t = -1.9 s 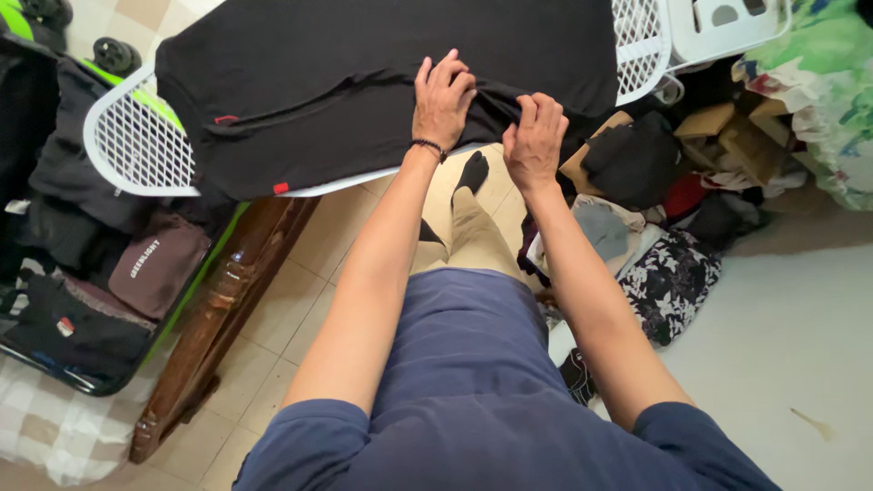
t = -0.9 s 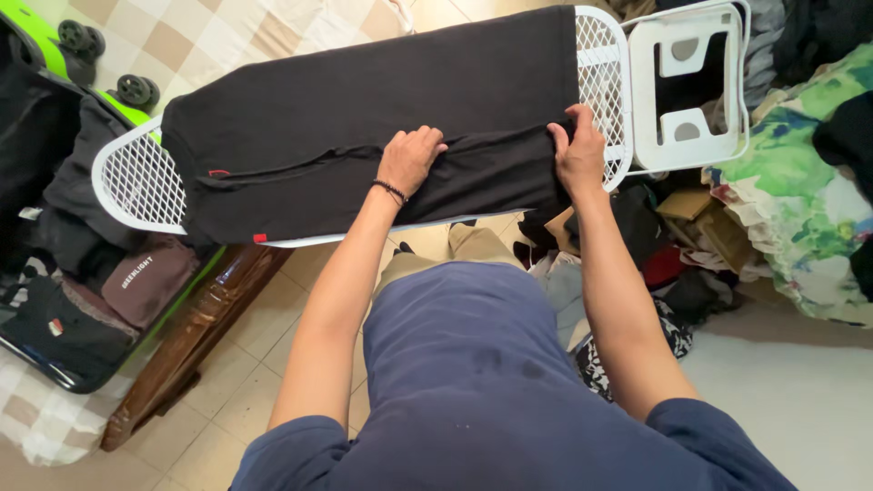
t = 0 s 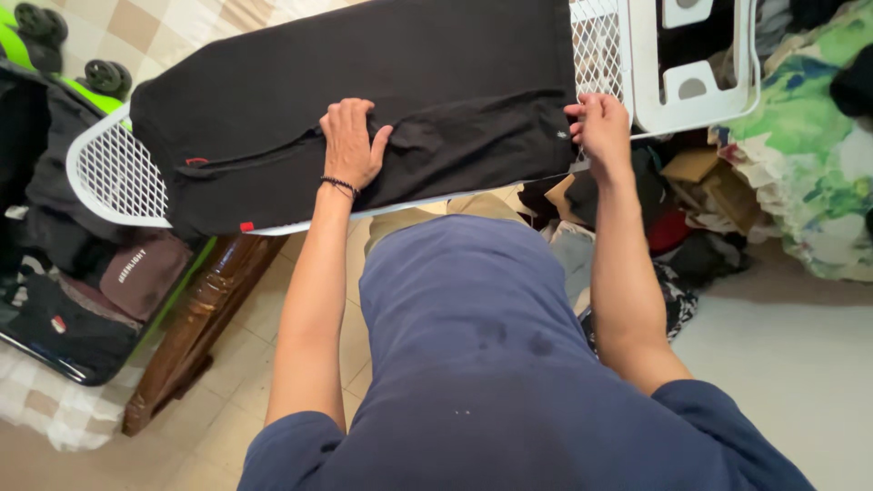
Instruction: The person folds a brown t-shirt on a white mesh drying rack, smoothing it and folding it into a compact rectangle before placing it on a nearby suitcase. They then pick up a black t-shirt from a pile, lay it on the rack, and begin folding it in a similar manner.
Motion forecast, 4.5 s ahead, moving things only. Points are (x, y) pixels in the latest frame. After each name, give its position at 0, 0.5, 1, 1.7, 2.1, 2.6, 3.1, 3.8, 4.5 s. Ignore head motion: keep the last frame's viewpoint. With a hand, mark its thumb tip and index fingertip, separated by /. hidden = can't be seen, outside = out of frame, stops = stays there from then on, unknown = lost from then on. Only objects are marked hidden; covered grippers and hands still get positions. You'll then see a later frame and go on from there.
black t-shirt: (366, 98) (377, 93) (384, 72) (394, 75) (390, 78) (387, 84) (400, 83) (402, 80) (409, 84)
left hand: (391, 134)/(373, 111) (393, 128)/(377, 109) (546, 90)/(588, 84) (539, 94)/(564, 79) (534, 98)/(548, 85) (516, 69)/(530, 64) (478, 99)/(482, 97) (538, 119)/(566, 112) (463, 170)/(463, 158)
right hand: (588, 99)/(580, 101) (561, 144)/(577, 96) (597, 127)/(609, 92) (566, 138)/(573, 121) (551, 139)/(567, 136) (548, 149)/(560, 140) (564, 146)/(573, 129) (567, 151)/(569, 133) (570, 200)/(564, 184)

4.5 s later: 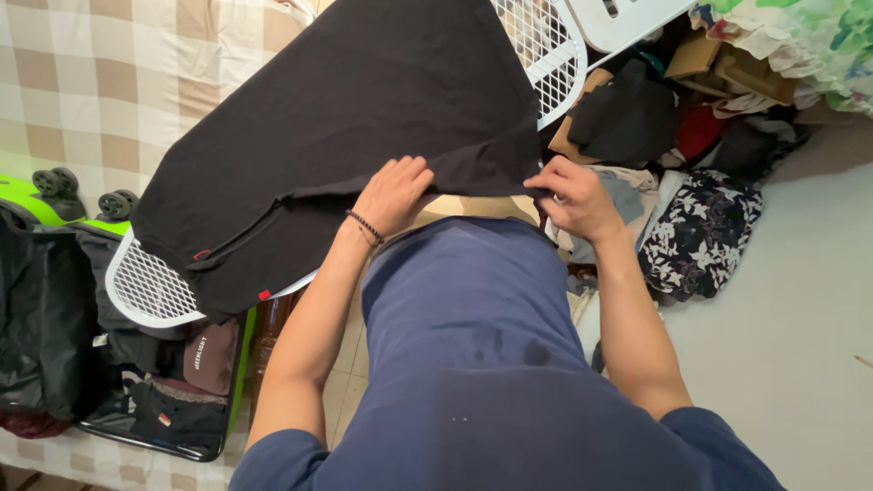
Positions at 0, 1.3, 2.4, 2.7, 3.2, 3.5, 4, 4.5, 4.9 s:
black t-shirt: (348, 140) (350, 140) (349, 150) (345, 151) (340, 154) (338, 163) (338, 165) (341, 165) (346, 171)
left hand: (430, 197)/(423, 189) (484, 138)/(484, 120) (497, 72)/(485, 63) (498, 72)/(481, 71) (472, 116)/(448, 92) (431, 149)/(415, 144) (417, 171)/(404, 162) (401, 157)/(382, 161) (353, 202)/(340, 201)
right hand: (544, 197)/(530, 184) (534, 154)/(544, 99) (537, 132)/(564, 99) (538, 121)/(563, 109) (524, 142)/(534, 102) (482, 160)/(495, 108) (507, 102)/(498, 90) (512, 96)/(507, 82) (510, 91)/(510, 77)

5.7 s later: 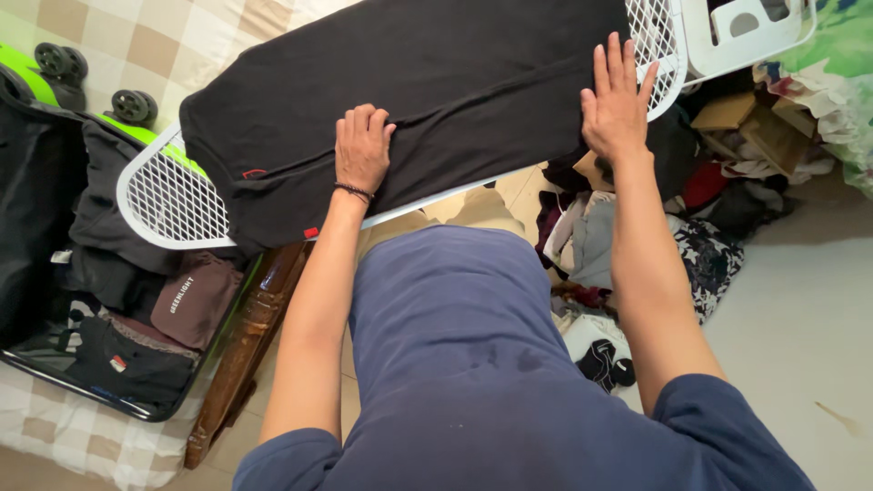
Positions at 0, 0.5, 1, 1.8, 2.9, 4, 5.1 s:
black t-shirt: (409, 98) (414, 94) (414, 100) (402, 86) (458, 89) (457, 89) (444, 114)
left hand: (392, 126)/(385, 115) (423, 182)/(436, 145) (431, 192)/(430, 144) (443, 176)/(448, 134) (321, 145)/(269, 116) (332, 155)/(292, 126) (283, 160)/(271, 156)
right hand: (583, 94)/(600, 48) (597, 86)/(618, 35) (479, 159)/(480, 113) (555, 94)/(588, 44) (614, 114)/(650, 63) (618, 108)/(644, 58) (392, 140)/(390, 133)

